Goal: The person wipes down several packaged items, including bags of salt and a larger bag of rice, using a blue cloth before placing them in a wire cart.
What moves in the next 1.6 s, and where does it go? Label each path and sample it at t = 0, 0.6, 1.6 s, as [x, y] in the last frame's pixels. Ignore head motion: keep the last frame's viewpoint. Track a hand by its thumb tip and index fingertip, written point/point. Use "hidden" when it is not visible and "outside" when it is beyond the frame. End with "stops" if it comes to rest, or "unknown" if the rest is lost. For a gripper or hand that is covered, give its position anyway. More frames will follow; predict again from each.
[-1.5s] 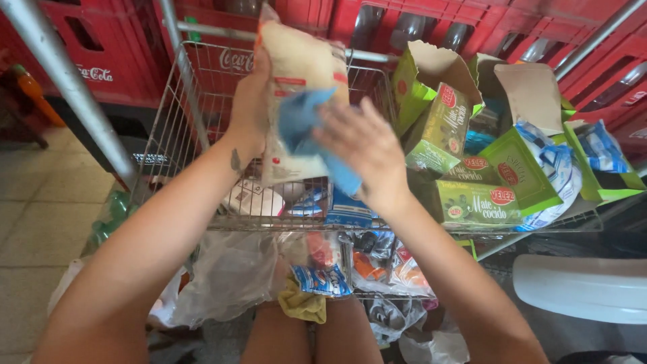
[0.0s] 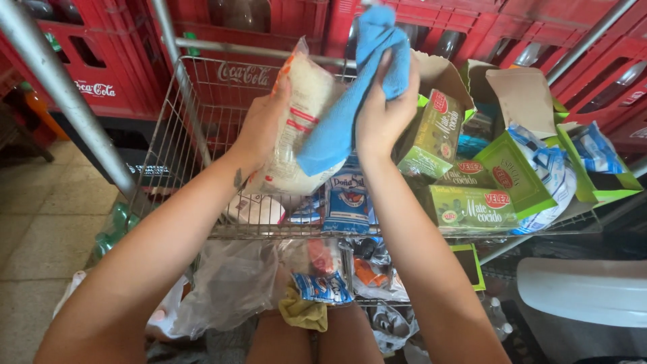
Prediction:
clear bag of rice with red print: [298, 119] [282, 126] [231, 88]
blue cloth: [356, 89] [298, 106] [280, 135]
left hand: [286, 81]/[303, 124] [272, 81]/[280, 114] [181, 53]/[214, 58]
right hand: [388, 59]/[398, 44] [310, 134]/[281, 79] [298, 127]/[292, 109]

